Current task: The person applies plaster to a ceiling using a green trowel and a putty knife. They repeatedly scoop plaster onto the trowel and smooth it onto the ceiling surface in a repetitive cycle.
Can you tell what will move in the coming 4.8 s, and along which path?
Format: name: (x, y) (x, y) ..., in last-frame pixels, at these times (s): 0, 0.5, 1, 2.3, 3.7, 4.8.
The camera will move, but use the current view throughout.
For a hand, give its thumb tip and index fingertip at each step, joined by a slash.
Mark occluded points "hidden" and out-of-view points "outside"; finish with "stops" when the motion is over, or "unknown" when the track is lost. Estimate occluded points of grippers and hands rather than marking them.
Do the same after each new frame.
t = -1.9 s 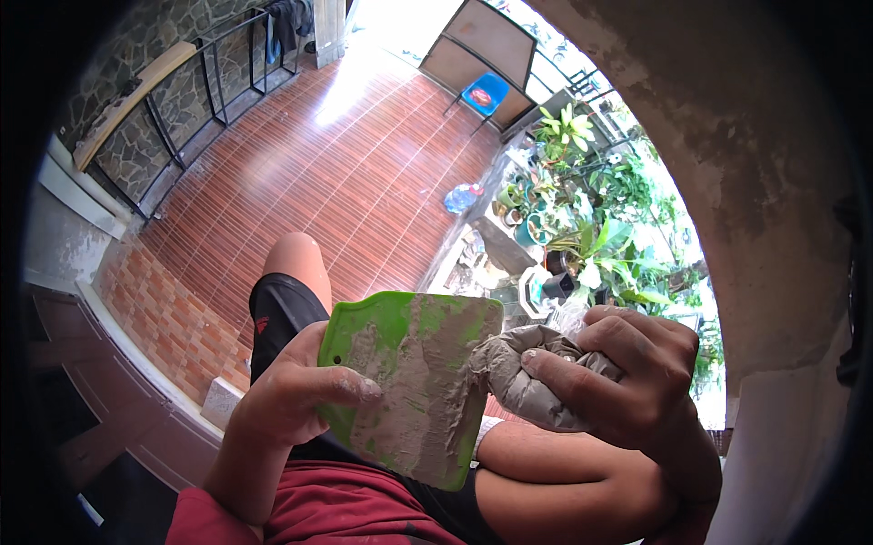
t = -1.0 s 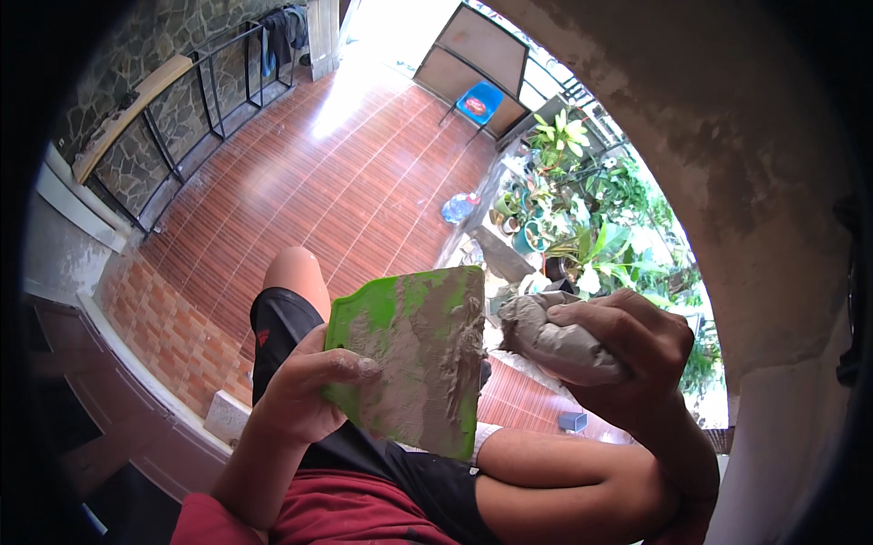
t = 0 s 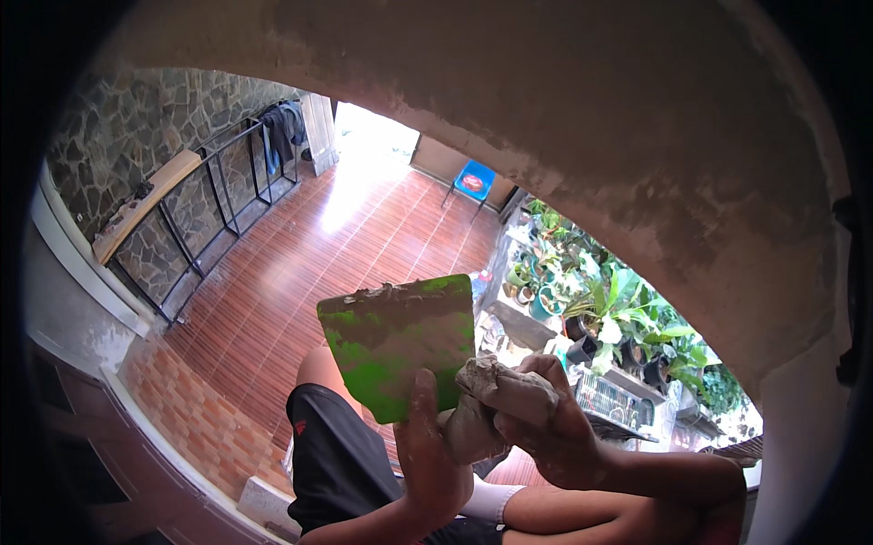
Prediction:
green plastic trowel: (398, 343) (419, 345) (432, 358) (485, 325) (714, 402) (817, 197)
plastic bag of plaster: (491, 403) (490, 408) (501, 419) (479, 475) (451, 419) (416, 408)
left hand: (435, 384)/(444, 365) (452, 394)/(473, 382) (456, 395)/(479, 385) (432, 461)/(459, 444) (435, 401)/(452, 405) (419, 393)/(432, 397)
right hand: (495, 421)/(513, 376) (480, 440)/(498, 381) (530, 365)/(493, 363) (570, 321)/(532, 327) (729, 431)/(727, 407) (803, 253)/(822, 209)

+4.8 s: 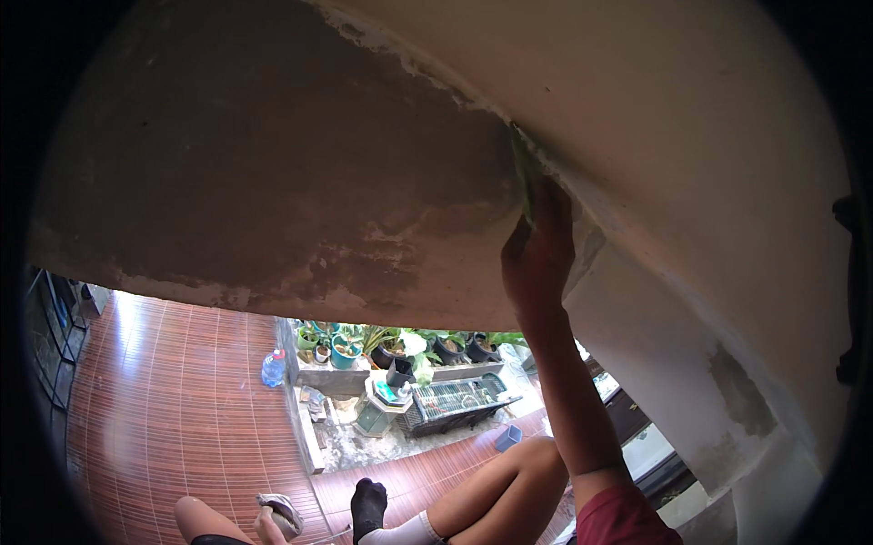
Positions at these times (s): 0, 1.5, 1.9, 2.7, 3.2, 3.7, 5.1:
green plastic trowel: (525, 170) (539, 266) (469, 201) (520, 179) (538, 254) (343, 260) (455, 194)
left hand: (274, 502)/(285, 499) (257, 518)/(266, 514) stops
right hand: (524, 225)/(532, 179) (534, 282)/(527, 236) (448, 274)/(440, 225) (501, 240)/(499, 197) (525, 259)/(528, 222) (332, 334)/(304, 287) (421, 266)/(422, 225)

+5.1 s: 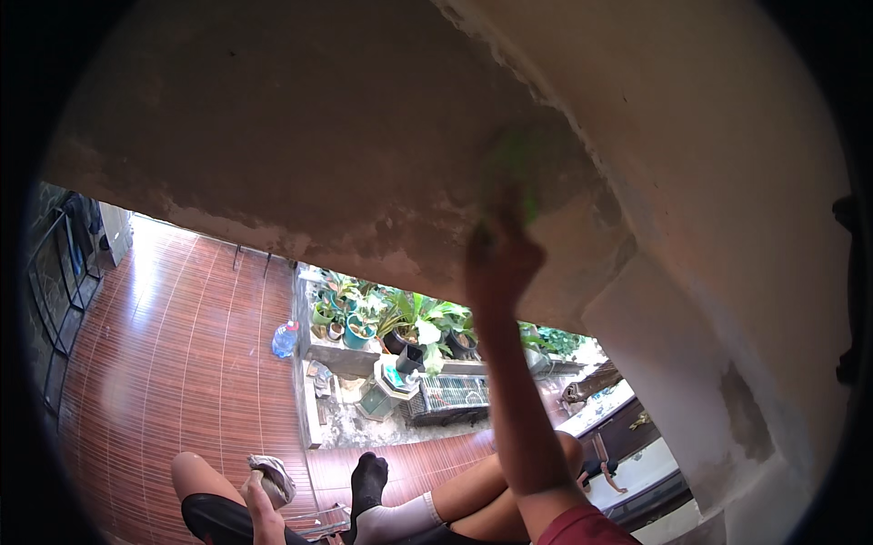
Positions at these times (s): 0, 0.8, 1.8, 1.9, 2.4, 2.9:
green plastic trowel: (513, 174) (549, 160) (437, 128) (379, 160) (488, 136) (334, 207)
right hand: (473, 238)/(479, 198) (518, 208)/(530, 168) (397, 199)/(397, 150) (330, 236)/(322, 197) (496, 199)/(483, 143) (300, 281)/(287, 237)

